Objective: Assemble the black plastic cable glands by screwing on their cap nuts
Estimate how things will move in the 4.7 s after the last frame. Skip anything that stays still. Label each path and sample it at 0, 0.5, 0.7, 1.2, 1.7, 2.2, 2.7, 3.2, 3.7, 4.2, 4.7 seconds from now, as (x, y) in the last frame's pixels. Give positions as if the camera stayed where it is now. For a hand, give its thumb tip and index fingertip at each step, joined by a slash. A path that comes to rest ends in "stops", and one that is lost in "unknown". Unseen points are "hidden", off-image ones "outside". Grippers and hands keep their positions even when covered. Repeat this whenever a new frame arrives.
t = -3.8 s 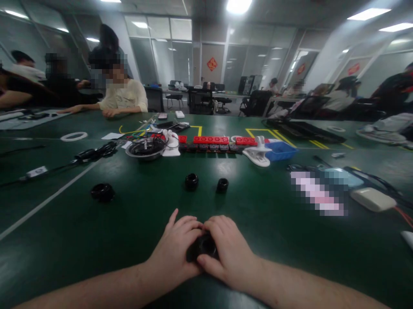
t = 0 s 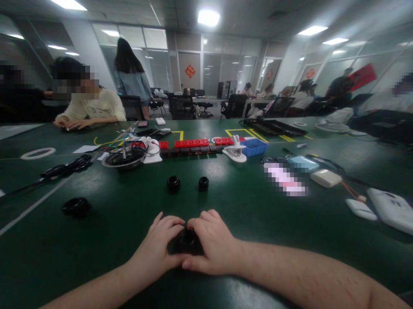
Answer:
black plastic cable gland with cap nut: (188, 241) (188, 247) (189, 248) (185, 252) (180, 255) (181, 250) (180, 250) (182, 250) (182, 249) (184, 243) (184, 239)
left hand: (190, 257)/(187, 237) (189, 264)/(192, 242) (189, 264)/(193, 241) (190, 268)/(193, 234) (186, 264)/(192, 241) (183, 262)/(195, 235) (187, 261)/(194, 236) (191, 256)/(194, 235) (189, 257)/(194, 235) (185, 251)/(190, 237) (188, 250)/(187, 235)
right hand: (180, 272)/(185, 232) (193, 260)/(189, 236) (195, 260)/(187, 237) (182, 283)/(174, 244) (188, 263)/(174, 255) (187, 258)/(178, 243) (187, 255)/(180, 244) (190, 249)/(183, 241) (182, 264)/(180, 249) (183, 290)/(182, 269) (186, 267)/(187, 251)

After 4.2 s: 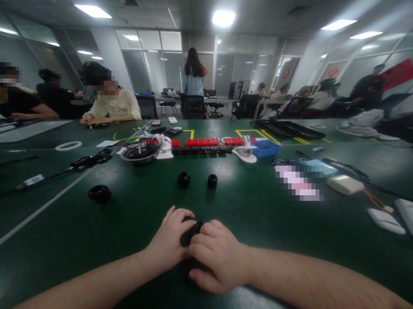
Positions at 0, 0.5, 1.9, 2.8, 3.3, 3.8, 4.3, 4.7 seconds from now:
black plastic cable gland with cap nut: (192, 233) (193, 230) (193, 238) (192, 240) (189, 242) (189, 240) (190, 240) (191, 235)
left hand: (193, 242)/(198, 229) (196, 241)/(195, 227) (199, 251)/(201, 231) (195, 250)/(202, 231) (194, 251)/(202, 233) (192, 248)/(201, 231) (194, 249)/(201, 231) (195, 246)/(200, 235)
right hand: (191, 275)/(191, 257) (195, 254)/(196, 241) (190, 249)/(192, 229) (198, 246)/(190, 232) (196, 253)/(188, 242) (195, 250)/(188, 234) (194, 252)/(186, 234) (190, 270)/(182, 249)

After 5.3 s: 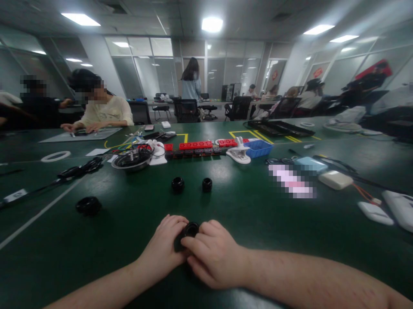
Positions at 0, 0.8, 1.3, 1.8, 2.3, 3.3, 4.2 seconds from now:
black plastic cable gland with cap nut: (188, 235) (190, 238) (190, 238) (189, 243) (187, 248) (182, 253) (191, 245)
left hand: (187, 247)/(192, 233) (192, 250)/(194, 233) (193, 252)/(193, 236) (190, 254)/(195, 237) (191, 257)/(198, 236) (193, 269)/(201, 248) (195, 259)/(199, 237)
right hand: (191, 261)/(183, 247) (189, 244)/(189, 226) (189, 247)/(188, 224) (187, 254)/(184, 226) (191, 255)/(184, 242) (196, 267)/(188, 265) (193, 249)/(187, 244)

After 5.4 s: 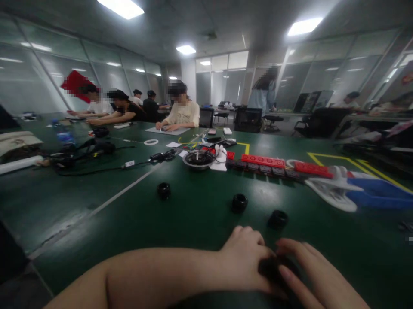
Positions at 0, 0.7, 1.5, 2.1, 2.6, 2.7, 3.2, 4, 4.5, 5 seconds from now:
black plastic cable gland with cap nut: (276, 270) (277, 266) (279, 265) (277, 263) (272, 264) (271, 265) (279, 284) (283, 286) stops
left hand: (289, 299)/(276, 261) (271, 272)/(274, 260) (272, 272)/(270, 262) (280, 278)/(269, 264) (279, 285)/(269, 268) (279, 287)/(270, 272) outside/(275, 282) outside/(271, 282) outside/(272, 284) outside/(274, 281)
right hand: (285, 267)/(276, 250) (280, 300)/(270, 290) (282, 271)/(283, 256) (276, 266)/(281, 253) (276, 269)/(279, 256) (277, 270)/(280, 260) (290, 308)/(282, 277) outside/(290, 278) outside/(291, 278) outside/(290, 278)

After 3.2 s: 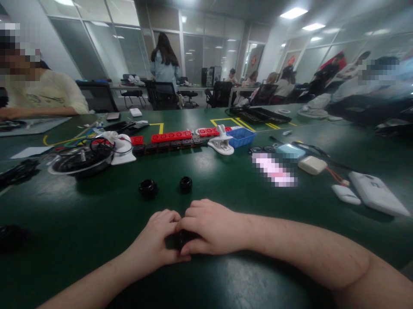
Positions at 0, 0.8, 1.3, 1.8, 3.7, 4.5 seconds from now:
right hand: (182, 256)/(181, 234) (184, 257)/(187, 230) (185, 257)/(187, 230) (183, 258)/(188, 229) (196, 250)/(189, 221) (186, 251)/(186, 225)

